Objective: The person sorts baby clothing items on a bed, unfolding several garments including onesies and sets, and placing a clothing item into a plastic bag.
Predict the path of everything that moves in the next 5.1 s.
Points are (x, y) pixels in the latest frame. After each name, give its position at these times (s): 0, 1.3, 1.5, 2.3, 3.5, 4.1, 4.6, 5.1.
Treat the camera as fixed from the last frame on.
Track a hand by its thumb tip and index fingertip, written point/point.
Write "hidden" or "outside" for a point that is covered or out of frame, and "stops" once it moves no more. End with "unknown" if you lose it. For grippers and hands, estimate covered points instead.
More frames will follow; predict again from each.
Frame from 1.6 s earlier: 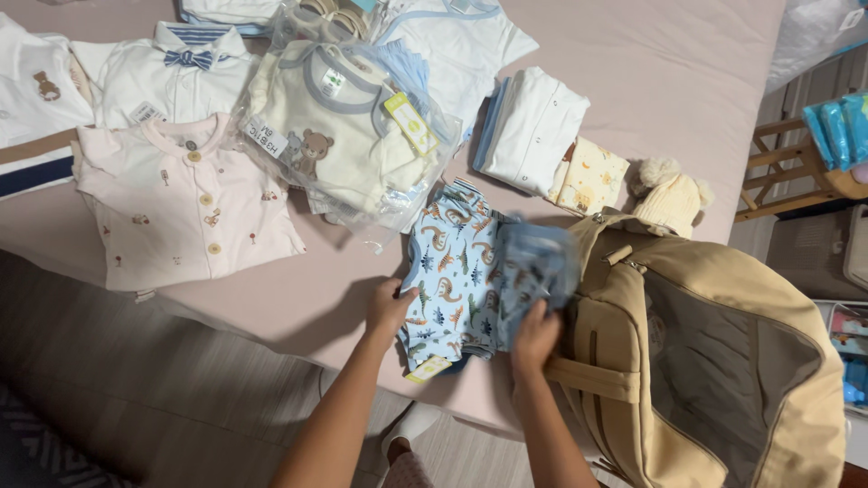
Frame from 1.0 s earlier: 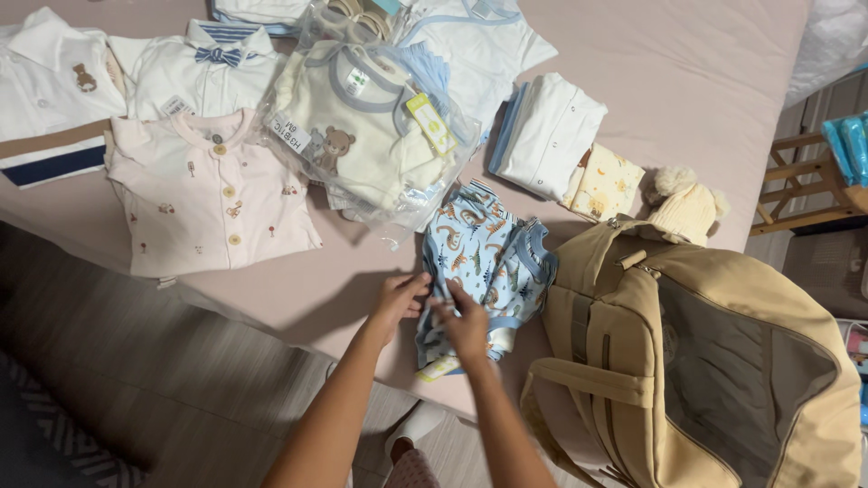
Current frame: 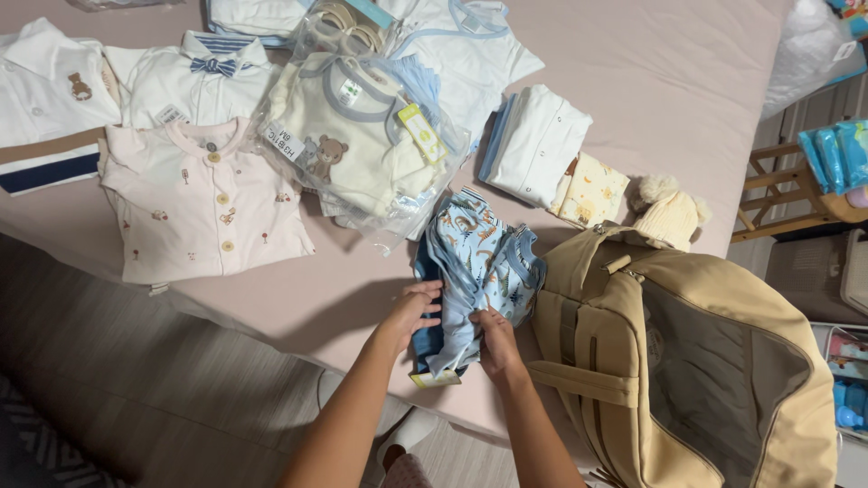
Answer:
blue shark onesie set: (431, 323) (436, 334) (437, 332) (505, 315) hidden hidden hidden hidden
white and blue dinosaur onesie set: (477, 271) (476, 265) (473, 260) (526, 249) hidden hidden hidden hidden
left hand: (428, 299)/(440, 285) (434, 304)/(447, 278) (438, 287)/(453, 283) (468, 245)/(499, 227) unknown
right hand: (474, 316)/(471, 311) (469, 300)/(467, 286) (466, 305)/(461, 289) (552, 304)/(555, 243) unknown

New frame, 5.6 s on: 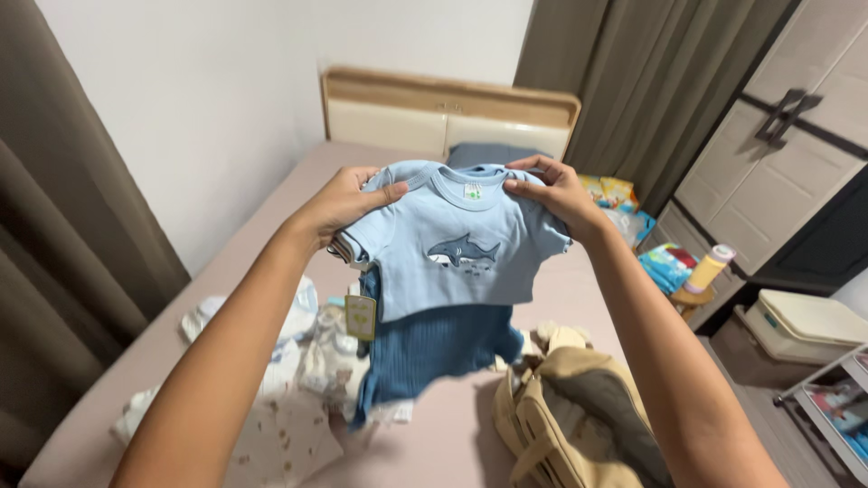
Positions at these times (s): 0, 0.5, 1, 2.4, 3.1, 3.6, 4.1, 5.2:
blue shark onesie set: (445, 278) (449, 344) (457, 404) (459, 441) (450, 448) (446, 442) (449, 443) (447, 423)
left hand: (405, 186)/(407, 192) (407, 313)/(397, 301) (410, 393)/(404, 379) (432, 456)/(433, 456) outside (409, 448)/(404, 445) outside (432, 375)/(420, 373)
right hand: (511, 184)/(507, 171) (501, 291)/(500, 276) (508, 373)/(496, 334) (485, 420)/(481, 412) outside (486, 433)/(480, 432) outside (469, 375)/(467, 358)

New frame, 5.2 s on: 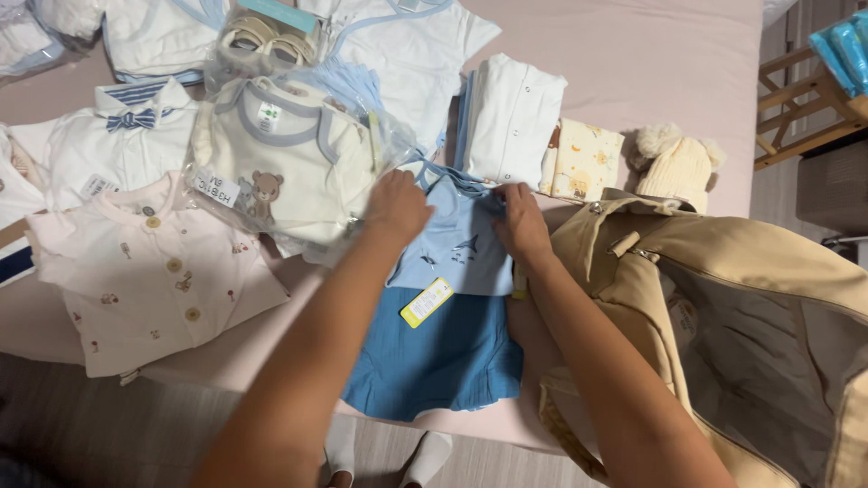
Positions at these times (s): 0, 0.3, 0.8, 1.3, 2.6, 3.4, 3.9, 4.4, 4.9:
blue shark onesie set: (445, 291) (455, 288) (463, 295) (445, 329) (440, 321) hidden hidden hidden hidden
left hand: (433, 211)/(414, 200) (457, 200)/(425, 197) (471, 219)/(434, 181) (411, 270)/(431, 252) (377, 396)/(379, 364) unknown
right hand: (497, 222)/(501, 194) (489, 217)/(497, 199) (492, 209)/(499, 192) (528, 259)/(531, 235) (487, 386)/(482, 364) unknown

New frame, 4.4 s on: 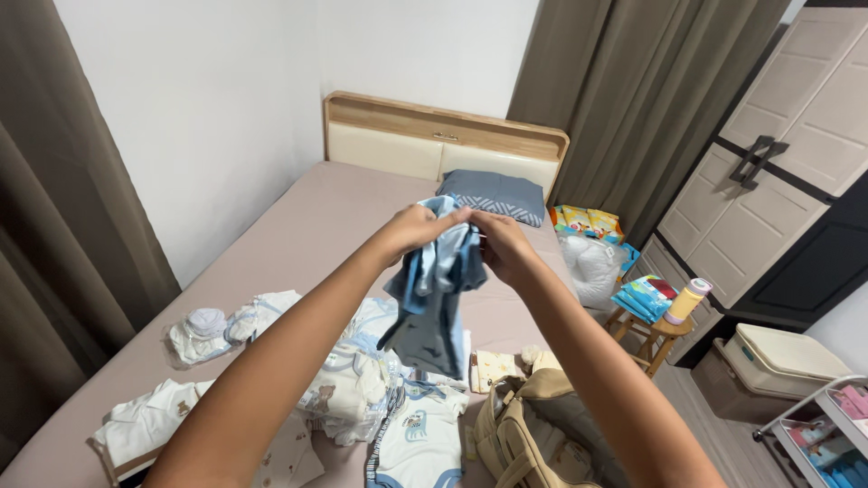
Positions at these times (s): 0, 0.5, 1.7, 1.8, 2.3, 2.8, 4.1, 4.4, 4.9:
blue shark onesie set: (437, 285) (435, 277) (417, 259) (426, 264) (427, 285) (443, 293) (425, 370) (432, 413) (425, 467)
left hand: (453, 216)/(432, 241) (455, 227)/(441, 236) (441, 215)/(428, 199) (425, 225)/(421, 195) (403, 243)/(408, 225) (442, 236)/(450, 234) (386, 352)/(393, 335) (387, 440)/(408, 419) outside/(394, 477)
right hand: (467, 213)/(460, 219) (453, 224)/(452, 214) (454, 220)/(446, 215) (472, 225)/(463, 213) (493, 239)/(480, 229) (446, 254)/(457, 244) (467, 352)/(468, 343) (483, 411)/(473, 414) outside

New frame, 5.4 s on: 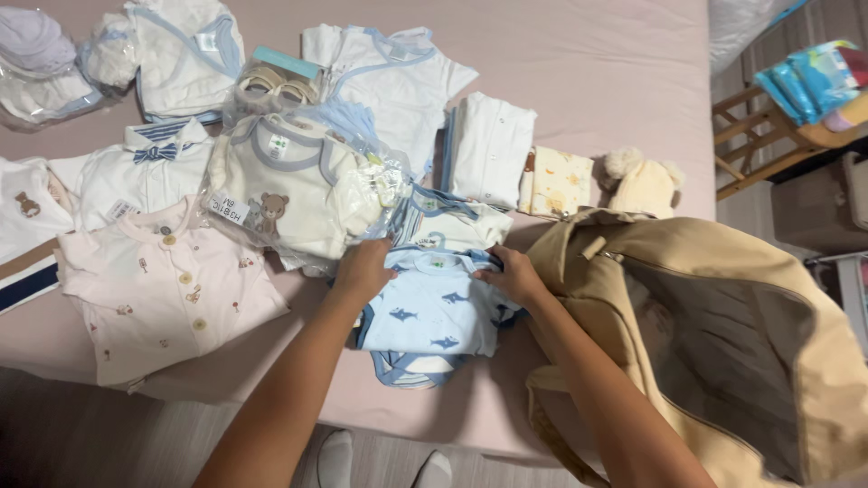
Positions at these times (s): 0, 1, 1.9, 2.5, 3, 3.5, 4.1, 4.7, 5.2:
blue shark onesie set: (431, 305) (420, 307) (430, 333) (415, 299) (420, 284) (428, 265) (483, 246) (390, 232) (375, 262)
clear plastic bag with bear onesie: (301, 187) (301, 187) (301, 187) (301, 187) (301, 187) (301, 187) (295, 165) (258, 144) (243, 135)
left hand: (394, 275)/(386, 251) (355, 327)/(348, 323) (354, 333)/(375, 310) (304, 300)/(343, 265) (373, 265)/(394, 251) (390, 249)/(409, 247) (377, 201)/(360, 183) (297, 151)/(299, 158) (288, 136)/(284, 133)
right hand: (474, 275)/(486, 262) (477, 361)/(479, 364) (508, 382)/(484, 342) (497, 336)/(475, 309) (538, 304)/(469, 274) (533, 253)/(460, 240) (517, 248)/(502, 240) (428, 229)/(413, 210) (382, 222)/(371, 216)

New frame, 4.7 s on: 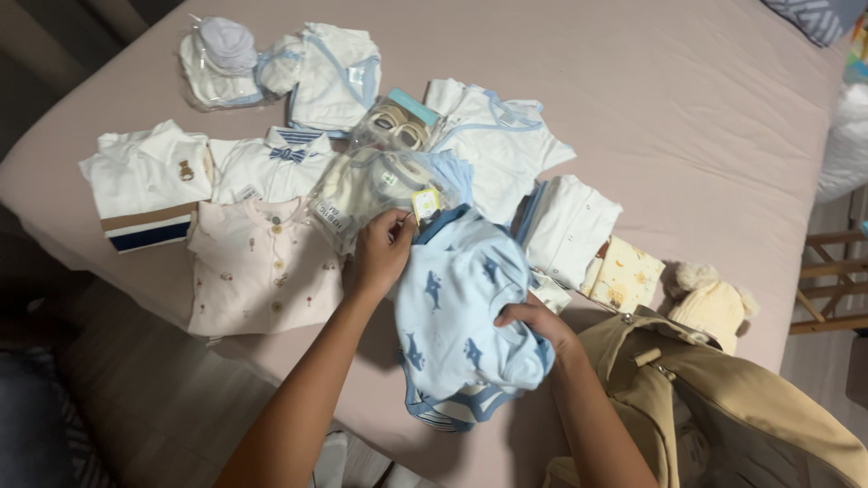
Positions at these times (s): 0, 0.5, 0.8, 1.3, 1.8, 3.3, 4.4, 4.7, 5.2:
blue shark onesie set: (464, 309) (441, 332) (467, 292) (479, 313) (509, 315) (419, 279) (442, 237) (447, 259) (415, 221)
clear plastic bag with bear onesie: (380, 201) (378, 197) (371, 199) (380, 207) (385, 208) (349, 209) (405, 187) (417, 202) (401, 192)
left hand: (415, 221)/(412, 225) (419, 213)/(414, 208) (445, 243)/(449, 222) (448, 236)/(471, 214) (540, 299)/(507, 233) (459, 242)/(466, 223) (408, 266)/(420, 237) (404, 291)/(416, 262) (439, 253)/(441, 247)
right hand: (504, 320)/(490, 293) (461, 298)/(449, 285) (496, 262)/(462, 264) (517, 273)/(487, 270) (534, 299)/(509, 287) (458, 259)/(445, 254) (485, 209)/(448, 190) (497, 242)/(465, 223) (460, 190)/(426, 177)

